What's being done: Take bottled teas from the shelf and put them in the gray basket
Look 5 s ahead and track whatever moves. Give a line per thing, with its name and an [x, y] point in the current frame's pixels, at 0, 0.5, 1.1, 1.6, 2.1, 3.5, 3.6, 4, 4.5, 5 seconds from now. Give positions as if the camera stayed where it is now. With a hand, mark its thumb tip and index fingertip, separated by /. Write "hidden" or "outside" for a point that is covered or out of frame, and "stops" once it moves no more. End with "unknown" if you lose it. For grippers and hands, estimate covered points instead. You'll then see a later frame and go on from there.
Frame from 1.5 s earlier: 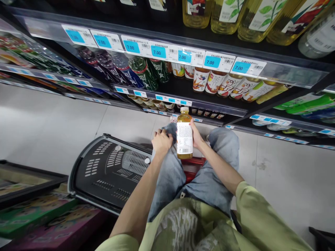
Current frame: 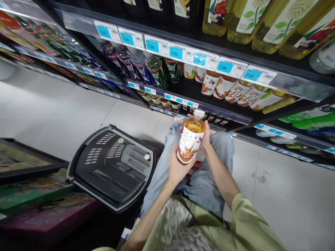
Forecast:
amber tea bottle with white label: [191, 138] [189, 142] [191, 138] [189, 137] [190, 145] [115, 175] [126, 172] [147, 173] [149, 169] [150, 163]
left hand: [193, 158]/[181, 146] [187, 160]/[176, 149] [193, 149]/[187, 131] [192, 149]/[191, 135] [193, 139]/[188, 121] [116, 176]/[108, 177] [124, 171]/[120, 173] [148, 172]/[145, 172] [151, 168]/[147, 166] [153, 161]/[153, 158]
right hand: [203, 116]/[187, 116] [201, 120]/[190, 124] [197, 119]/[185, 121] [195, 119]/[183, 121] [199, 121]/[184, 126] [173, 140]/[173, 142] [166, 148]/[167, 149] [175, 146]/[172, 148] stops

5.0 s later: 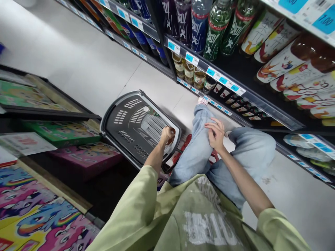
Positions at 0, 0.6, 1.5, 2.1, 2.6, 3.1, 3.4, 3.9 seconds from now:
amber tea bottle with white label: [285, 61] [285, 61] [285, 61] [279, 68] [275, 74] [273, 94] [276, 103] [244, 110]
left hand: [173, 135]/[173, 132] [179, 135]/[180, 130] [206, 115]/[204, 112] [209, 118]/[207, 115] [209, 118]/[207, 115] [209, 119]/[206, 115] [209, 119]/[205, 114] [212, 123]/[212, 110]
right hand: [210, 129]/[204, 129] [207, 124]/[202, 124] [228, 112]/[232, 106] unknown

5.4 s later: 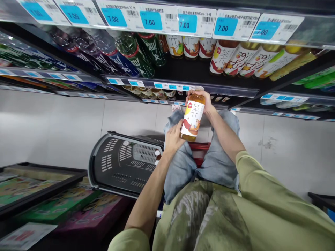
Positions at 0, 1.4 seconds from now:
amber tea bottle with white label: [193, 116] [187, 110]
left hand: [186, 133]/[182, 120] [185, 131]/[174, 124]
right hand: [194, 90]/[191, 92] [197, 81]/[191, 84]

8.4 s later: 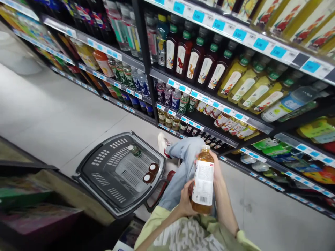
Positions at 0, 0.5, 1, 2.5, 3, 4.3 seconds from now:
amber tea bottle with white label: [204, 181] [205, 176] [207, 175] [208, 169] [214, 167] [164, 184]
right hand: [207, 150]/[201, 153] [212, 151]/[202, 150] [219, 154]/[208, 150] [217, 150]/[209, 148] [229, 155]/[221, 150] [161, 194]/[165, 171]

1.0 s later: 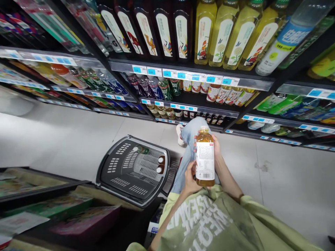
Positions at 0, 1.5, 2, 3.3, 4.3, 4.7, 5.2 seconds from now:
amber tea bottle with white label: [205, 158] [206, 151] [211, 148] [164, 177] [148, 186] [155, 183] [158, 182]
left hand: [211, 184]/[196, 160] [209, 176]/[195, 160] [212, 171]/[196, 155] [168, 173]/[165, 172] [146, 184]/[143, 184] [159, 181]/[154, 179] [159, 181]/[155, 179]
right hand: [210, 134]/[199, 133] [211, 129]/[201, 129] [224, 130]/[215, 127] [163, 186]/[161, 166] [166, 178]/[164, 177] [166, 176]/[165, 176] [164, 173]/[165, 172]

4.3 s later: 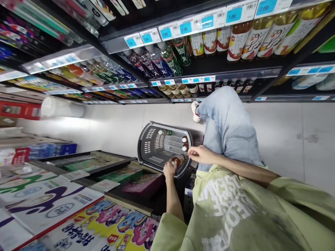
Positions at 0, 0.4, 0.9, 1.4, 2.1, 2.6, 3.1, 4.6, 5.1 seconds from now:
amber tea bottle with white label: [176, 162] [183, 158] [185, 157] [185, 156] [183, 155] [182, 155] stops
amber tea bottle with white and red label: [238, 43] [238, 43] [238, 43] [238, 43] [238, 43] [238, 43] [238, 43] hidden [227, 48]
left hand: [175, 160]/[172, 159] [185, 157]/[181, 155] [186, 156]/[182, 154] [185, 154]/[182, 153] [183, 155]/[181, 154] [183, 138]/[185, 136] [199, 139]/[199, 140] [223, 131]/[229, 133] [223, 130]/[230, 133]
right hand: [190, 157]/[188, 156] [189, 155]/[188, 156] [187, 153]/[188, 152] [187, 153]/[188, 152] [187, 154]/[190, 157] [187, 155]/[186, 151] [191, 143]/[194, 142] unknown

